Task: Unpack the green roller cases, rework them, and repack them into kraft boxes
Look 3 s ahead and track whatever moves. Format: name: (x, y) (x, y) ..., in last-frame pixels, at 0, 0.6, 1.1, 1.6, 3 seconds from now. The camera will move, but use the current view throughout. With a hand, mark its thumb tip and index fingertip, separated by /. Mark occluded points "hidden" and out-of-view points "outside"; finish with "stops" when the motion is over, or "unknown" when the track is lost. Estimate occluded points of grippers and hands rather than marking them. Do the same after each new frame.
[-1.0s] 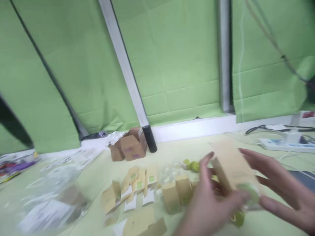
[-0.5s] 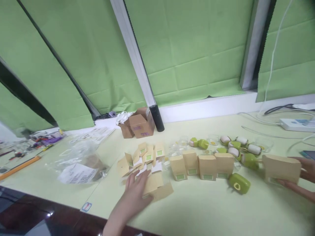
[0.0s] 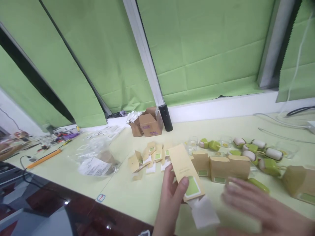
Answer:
kraft box with green label: (187, 174) (198, 186) (186, 189) (186, 184) (186, 184)
kraft box with green label: (167, 151) (167, 151) (167, 151) (164, 153) (229, 176)
left hand: (187, 175)/(179, 163) (203, 190)/(198, 178) (188, 202)/(175, 179) (153, 178)/(147, 172) (248, 199)/(238, 179)

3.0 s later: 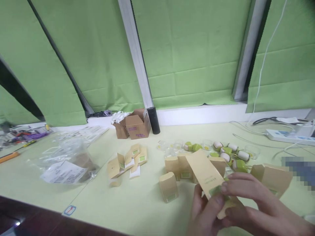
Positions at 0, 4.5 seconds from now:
kraft box with green label: (208, 177) (154, 171)
kraft box with green label: (133, 153) (122, 136)
left hand: (221, 197)/(215, 179) (124, 135)/(120, 131)
right hand: (228, 219)/(218, 211) (197, 170)/(184, 173)

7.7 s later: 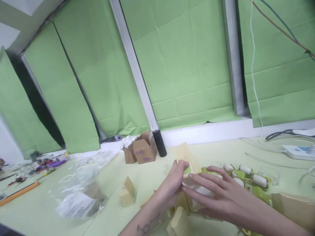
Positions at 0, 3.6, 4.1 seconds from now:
kraft box with green label: (187, 168) hidden outside
green roller case: hidden (215, 219) outside
right hand: (200, 198)/(185, 190) (223, 223)/(211, 200) outside

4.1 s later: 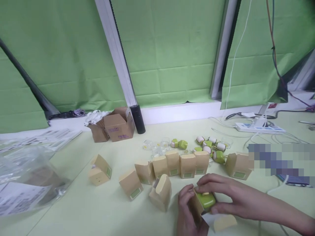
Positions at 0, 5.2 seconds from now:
kraft box with green label: (160, 192) (194, 212)
kraft box with green label: (204, 210) (183, 132)
green roller case: (183, 145) (192, 207)
left hand: (205, 214)/(191, 196) (200, 227)/(184, 197)
right hand: (214, 212)/(197, 196) (201, 207)/(187, 203)

